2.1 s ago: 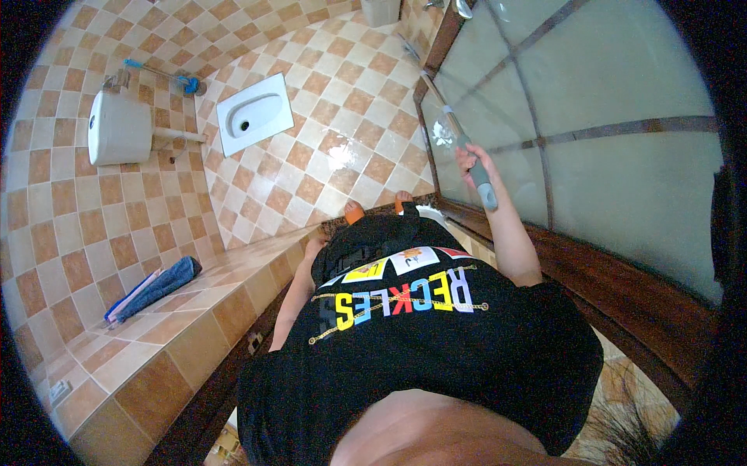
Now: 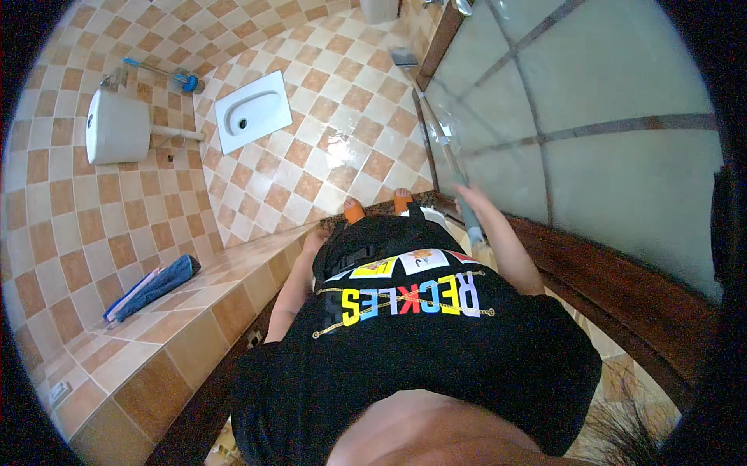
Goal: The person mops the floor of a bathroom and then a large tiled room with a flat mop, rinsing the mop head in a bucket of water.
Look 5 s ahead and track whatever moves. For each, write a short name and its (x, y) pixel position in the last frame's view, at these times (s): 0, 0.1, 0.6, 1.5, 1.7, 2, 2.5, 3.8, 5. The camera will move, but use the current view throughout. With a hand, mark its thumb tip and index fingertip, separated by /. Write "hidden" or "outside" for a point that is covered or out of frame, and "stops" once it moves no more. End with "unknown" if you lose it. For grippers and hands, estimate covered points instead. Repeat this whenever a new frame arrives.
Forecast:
flat mop with metal pole and grey grip: (441, 137) (437, 137) (435, 119) (429, 109) (431, 108) (431, 114) (435, 135) (435, 112) (437, 101)
right hand: (450, 184)/(455, 188) (453, 197)/(457, 201) (449, 175)/(454, 180) (437, 150)/(440, 157) (438, 151)/(441, 157) (442, 157)/(444, 163) (451, 189)/(455, 192) (470, 193)/(471, 201) (480, 188)/(482, 181)

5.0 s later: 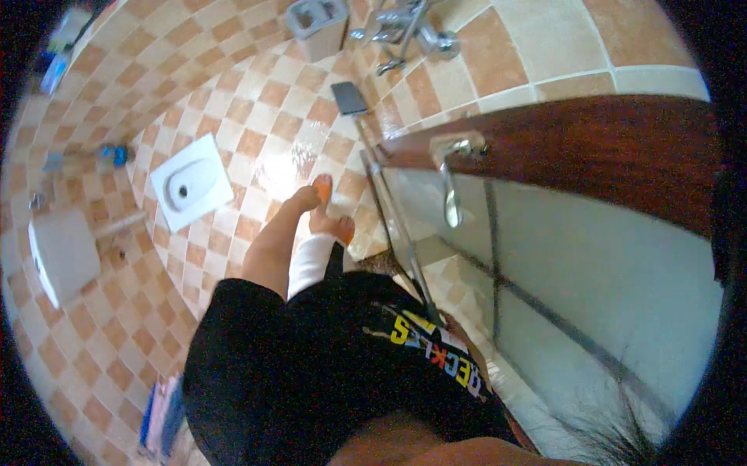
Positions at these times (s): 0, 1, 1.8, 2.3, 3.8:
flat mop with metal pole and grey grip: (394, 212) (335, 280) (201, 320) (198, 203) hidden
left hand: (318, 201)/(315, 195) (388, 346)/(391, 341) (274, 386)/(250, 386) (185, 252)/(176, 233) (232, 50)/(231, 63)
right hand: (438, 321)/(440, 308) (393, 302)/(386, 279) (228, 308)/(222, 276) (204, 207)/(203, 195) unknown

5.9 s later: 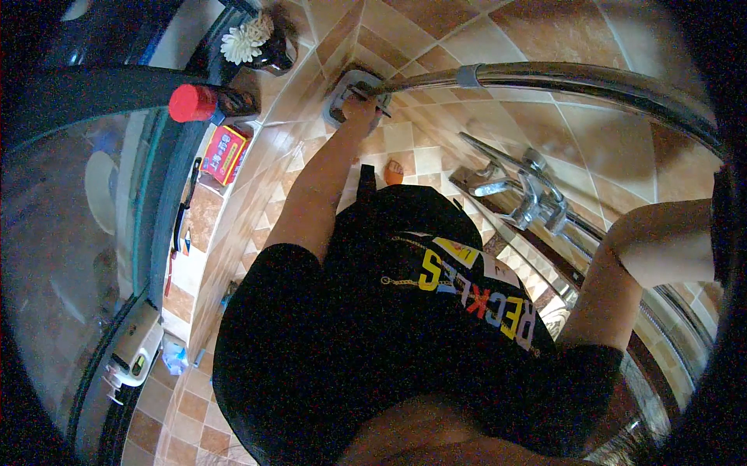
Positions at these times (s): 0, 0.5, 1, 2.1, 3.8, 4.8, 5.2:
flat mop with metal pole and grey grip: (469, 77) (463, 76) (446, 63) (452, 52) (465, 60) (451, 24) (469, 14)
left hand: (372, 110)/(362, 106) (376, 99)/(361, 107) (365, 103)/(351, 101) (347, 141)/(347, 134) (375, 111)/(372, 99) (363, 121)/(360, 113) (365, 115)/(362, 107)

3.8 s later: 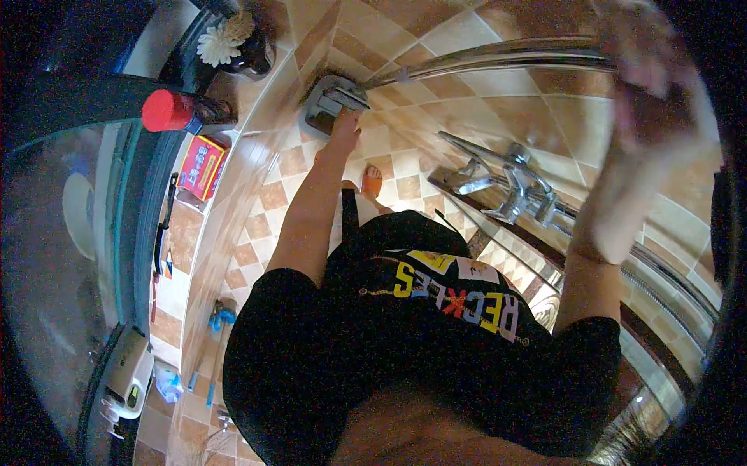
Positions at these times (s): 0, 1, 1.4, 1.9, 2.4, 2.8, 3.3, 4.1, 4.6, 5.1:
flat mop with metal pole and grey grip: (449, 64) (468, 20) (487, 12) (548, 111) (558, 333) (526, 400) (496, 418) (537, 400) (553, 394) (564, 388)
left hand: (358, 117)/(355, 104) (345, 127)/(341, 119) (346, 121)/(343, 113) (367, 149)/(367, 145) (350, 172)/(350, 172) (391, 190)/(389, 190) (430, 221)/(428, 219) (506, 284)/(504, 281) (527, 286)/(525, 283) (552, 295)/(551, 293)

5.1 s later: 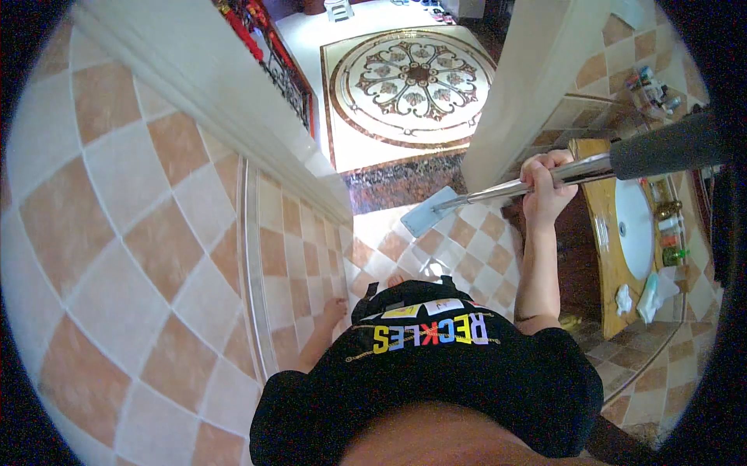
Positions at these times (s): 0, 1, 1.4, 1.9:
flat mop with metal pole and grey grip: (508, 189) outside outside outside
left hand: (347, 307)/(347, 303) (328, 128)/(327, 132) (319, 54)/(321, 55) outside
right hand: (532, 163)/(545, 170) outside outside outside

